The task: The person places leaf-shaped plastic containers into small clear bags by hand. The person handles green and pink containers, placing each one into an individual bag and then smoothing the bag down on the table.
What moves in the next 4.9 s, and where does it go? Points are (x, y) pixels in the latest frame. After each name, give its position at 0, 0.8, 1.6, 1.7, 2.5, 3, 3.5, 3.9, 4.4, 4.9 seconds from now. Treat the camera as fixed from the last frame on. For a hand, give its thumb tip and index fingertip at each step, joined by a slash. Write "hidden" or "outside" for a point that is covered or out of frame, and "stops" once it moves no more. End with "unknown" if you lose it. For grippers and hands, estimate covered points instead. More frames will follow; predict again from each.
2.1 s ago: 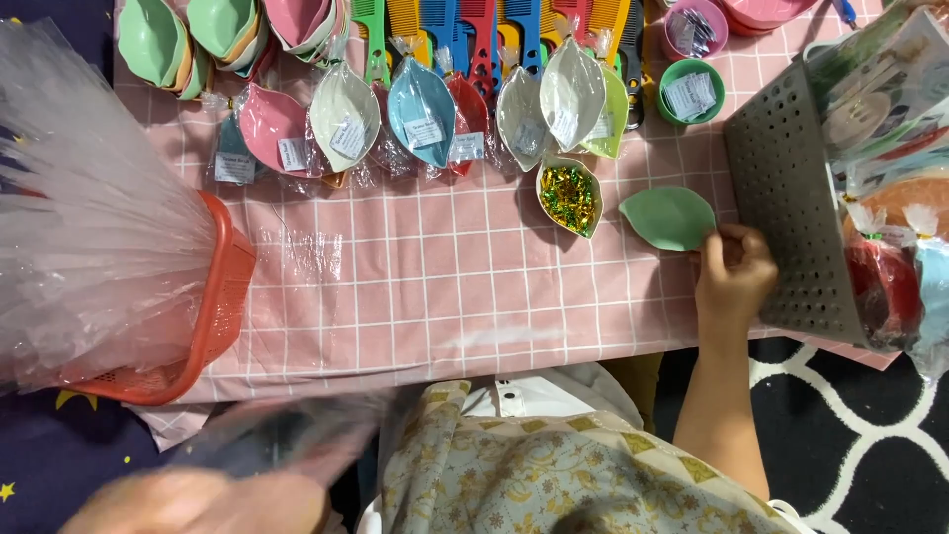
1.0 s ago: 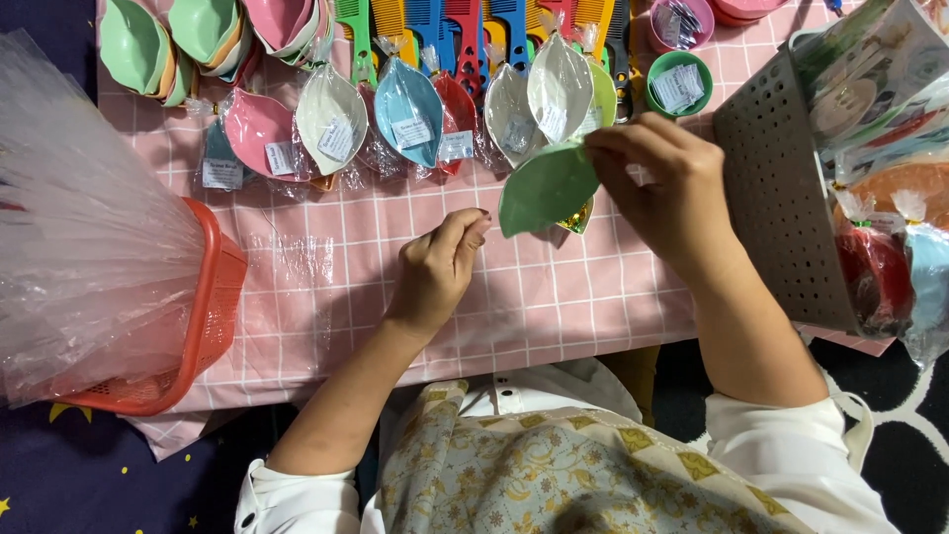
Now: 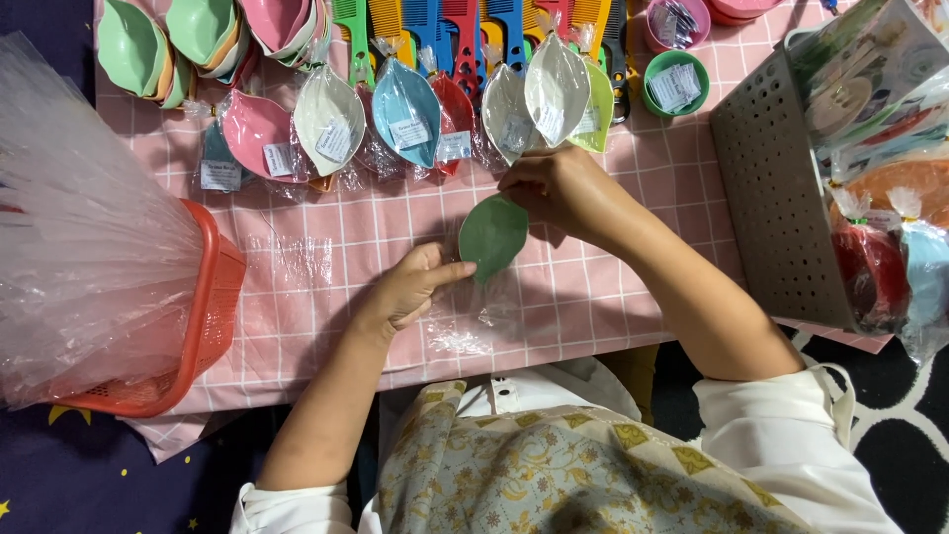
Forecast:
green leaf-shaped dish: (492, 236) (490, 249) (483, 244) (484, 244) (486, 242) (491, 250) (483, 252) (489, 248) (472, 261) (476, 262)
small clear plastic bag: (477, 285) (488, 269) (482, 264) (482, 264) (483, 264) (488, 269) (484, 265) (490, 264) (476, 267) (478, 265)
small white paper label: hidden hidden hidden hidden hidden hidden (686, 57) (500, 166) (472, 239) (471, 247)
left hand: (470, 264)/(477, 241) (470, 227)/(478, 220) (460, 220)/(465, 213) (460, 219)/(465, 214) (462, 219)/(471, 213) (471, 230)/(465, 194) (455, 215)/(467, 201) (470, 216)/(479, 218) (456, 219)/(460, 207) (446, 227)/(451, 227)
right hand: (511, 192)/(502, 191) (548, 166)/(544, 145) (675, 77)/(684, 100) (682, 77)/(681, 93) (703, 66)/(704, 84) (690, 73)/(698, 100) (706, 68)/(696, 58) (520, 159)/(510, 157) (494, 199)/(482, 207) (503, 228)/(502, 228)

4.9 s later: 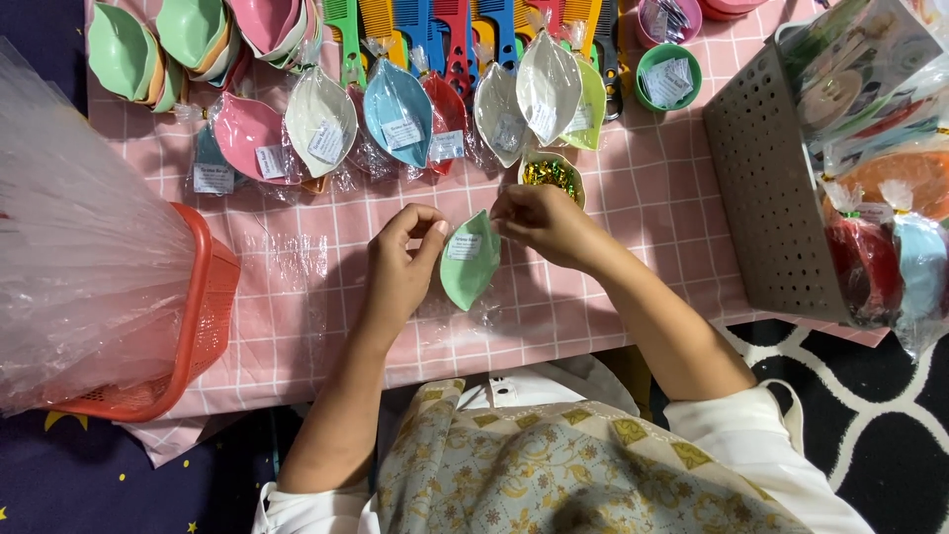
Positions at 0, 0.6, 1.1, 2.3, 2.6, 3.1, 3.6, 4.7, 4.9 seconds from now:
green leaf-shaped dish: (470, 261) (478, 238) (500, 249) (499, 253) (503, 265) (511, 269) (519, 268) (497, 94) (497, 99)
small clear plastic bag: (472, 264) (483, 233) (497, 243) (497, 246) (500, 257) (507, 263) (516, 264) (494, 89) (495, 92)
small white paper label: (464, 246) (495, 229) (487, 267) (488, 268) (490, 278) (501, 279) (509, 280) (482, 117) (482, 121)
left hand: (439, 227)/(443, 226) (434, 227)/(443, 222) (479, 232)/(478, 208) (461, 223)/(464, 215) (465, 235)/(463, 216) (479, 234)/(477, 229) (492, 240)/(486, 223) (451, 19)/(447, 29) (458, 23)/(455, 21)
right hand: (496, 227)/(495, 227) (528, 227)/(532, 217) (518, 215)/(521, 213) (517, 230)/(525, 200) (501, 235)/(511, 221) (493, 235)/(499, 225) (506, 221)/(516, 208) (485, 12)/(480, 9) (490, 16)/(483, 19)

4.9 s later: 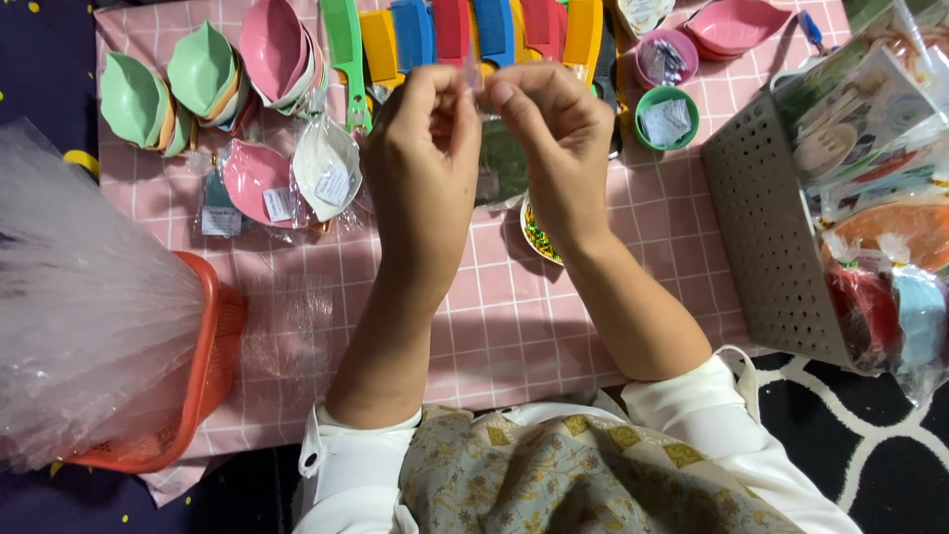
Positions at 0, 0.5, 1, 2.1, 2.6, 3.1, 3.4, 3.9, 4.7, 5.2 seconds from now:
green leaf-shaped dish: (503, 163) (502, 154) (505, 154) (499, 149) (485, 151) (504, 149) (512, 167) (524, 176) (529, 181) (521, 184)
small clear plastic bag: (501, 156) (500, 148) (504, 151) (497, 145) (481, 138) (501, 141) (511, 158) (523, 167) (528, 174) (521, 179)
small white paper label: (488, 184) hidden hidden hidden hidden hidden (499, 201) (499, 198) hidden hidden
left hand: (465, 93)/(463, 93) (469, 91)/(467, 99) (474, 102)/(477, 99) (469, 95)/(471, 90) (453, 90)/(459, 83) (477, 107)/(479, 85) (460, 95)/(454, 85) (502, 120)/(512, 100) (521, 131)/(543, 125) (526, 135)/(540, 116)
right hand: (496, 89)/(490, 90) (499, 78)/(483, 87) (499, 75)/(483, 65) (498, 79)/(484, 72) (476, 95)/(481, 72) (497, 94)/(501, 82) (526, 81)/(531, 73) (531, 127)/(525, 108) (562, 110)/(543, 122) (540, 131)/(532, 142)

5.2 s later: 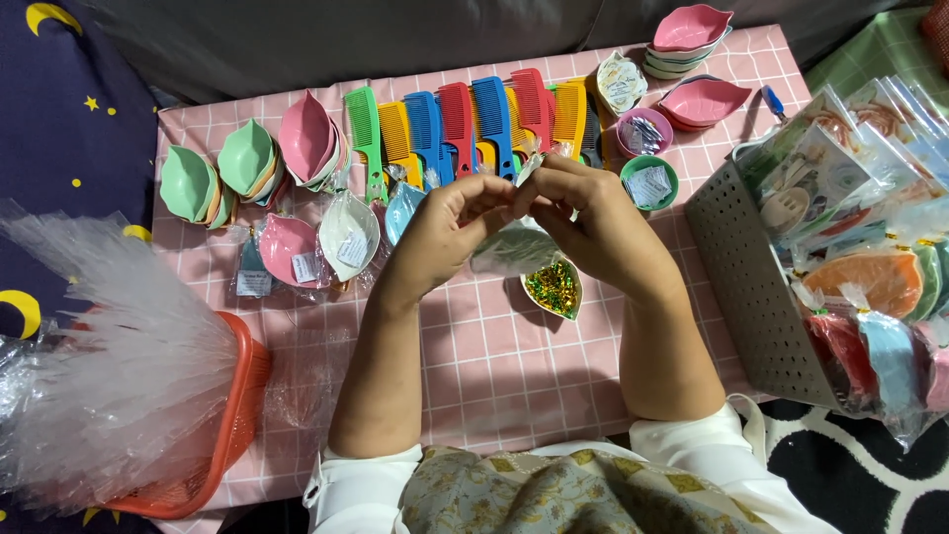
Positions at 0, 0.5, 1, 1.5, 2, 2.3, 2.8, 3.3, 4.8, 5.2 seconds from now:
green leaf-shaped dish: (513, 249) (517, 243) (536, 244) (507, 218) (501, 230) (504, 232) (496, 222) (492, 221) (500, 233) (495, 225)
small clear plastic bag: (513, 245) (517, 237) (533, 241) (502, 213) (498, 227) (501, 230) (493, 219) (489, 218) (498, 230) (491, 219)
left hand: (516, 208)/(527, 193) (516, 210)/(514, 199) (515, 220)/(518, 194) (469, 186)/(469, 181) (468, 184)/(471, 182) (479, 193)/(480, 183) (457, 184)/(455, 186) (452, 179)/(458, 191) (483, 204)/(482, 195) (470, 196)/(469, 194)
right hand: (526, 206)/(519, 215) (529, 213)/(521, 204) (524, 209)/(515, 198) (489, 193)/(491, 163) (481, 178)/(477, 173) (486, 173)/(475, 168) (489, 178)/(487, 154) (479, 184)/(473, 180) (500, 196)/(489, 187) (499, 195)/(496, 183)

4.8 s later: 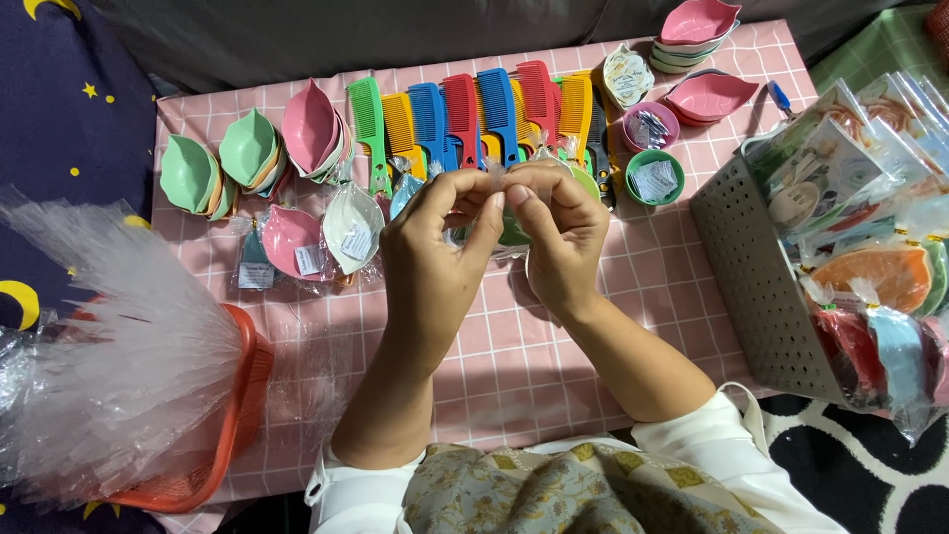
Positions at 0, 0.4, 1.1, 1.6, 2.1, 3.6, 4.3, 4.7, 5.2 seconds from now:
green leaf-shaped dish: (512, 225) (506, 218) (504, 219) (502, 220) (500, 223) (482, 232) (495, 205) (498, 268) (497, 276)
small clear plastic bag: (510, 223) (503, 212) (503, 218) (501, 219) (499, 221) (481, 223) (494, 201) (495, 264) (494, 272)
small white paper label: hidden hidden hidden hidden hidden (489, 270) (509, 240) (504, 295) (508, 301)
left hand: (496, 195)/(494, 186) (482, 188)/(481, 185) (481, 177)/(485, 177) (490, 181)/(490, 181) (485, 180)/(487, 178) (463, 167)/(489, 166) (455, 135)/(469, 131) (460, 206)/(477, 205) (458, 223)/(474, 221)
right hand: (512, 188)/(500, 179) (512, 187)/(508, 175) (510, 185)/(499, 184) (502, 185)/(492, 184) (504, 188)/(498, 176) (557, 166)/(540, 131) (556, 232)/(556, 245) (546, 245)/(529, 254) (496, 255)/(509, 267)

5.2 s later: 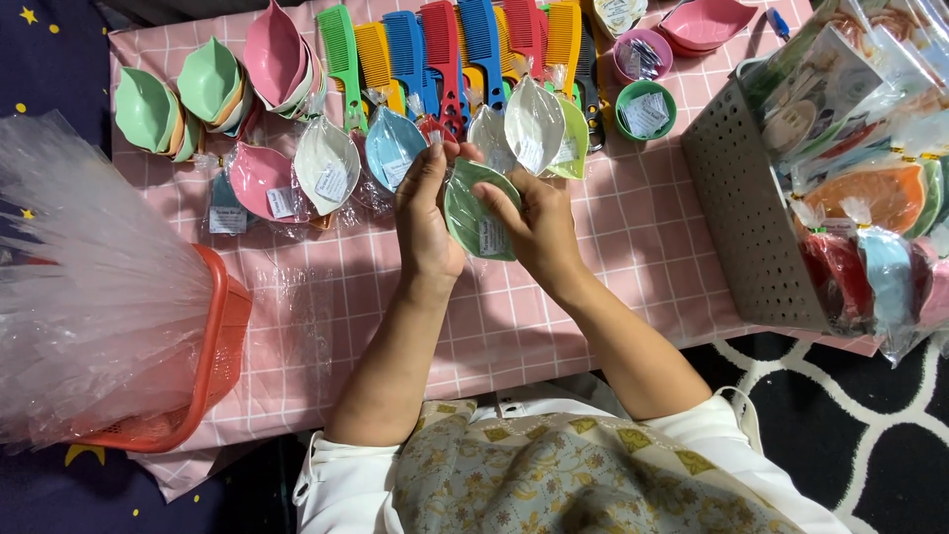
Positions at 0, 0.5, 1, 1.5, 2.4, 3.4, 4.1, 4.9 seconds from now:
green leaf-shaped dish: (480, 209) (463, 207) (457, 211) (458, 212) (470, 225) (496, 232) (500, 258) (506, 257)
small clear plastic bag: (477, 205) (462, 203) (456, 207) (456, 207) (470, 220) (496, 227) (499, 251) (506, 250)
small white paper label: (492, 236) (473, 231) (467, 233) (466, 233) (471, 248) hidden (499, 280) (503, 283)
gold twist tie: hidden hidden hidden hidden (546, 207) (518, 198) (501, 207) (506, 196)
left hand: (437, 149)/(455, 149) (422, 148)/(437, 149) (415, 154)/(431, 155) (420, 154)/(437, 156) (445, 161)/(461, 169) (507, 197)/(513, 208) (498, 196)/(505, 204) (503, 195)/(508, 187)
right hand: (480, 188)/(493, 202) (549, 182)/(546, 177) (533, 219)/(533, 212) (538, 223)/(539, 215) (551, 212)/(549, 210) (520, 201)/(522, 200) (499, 219)/(499, 214) (507, 202)/(509, 197)

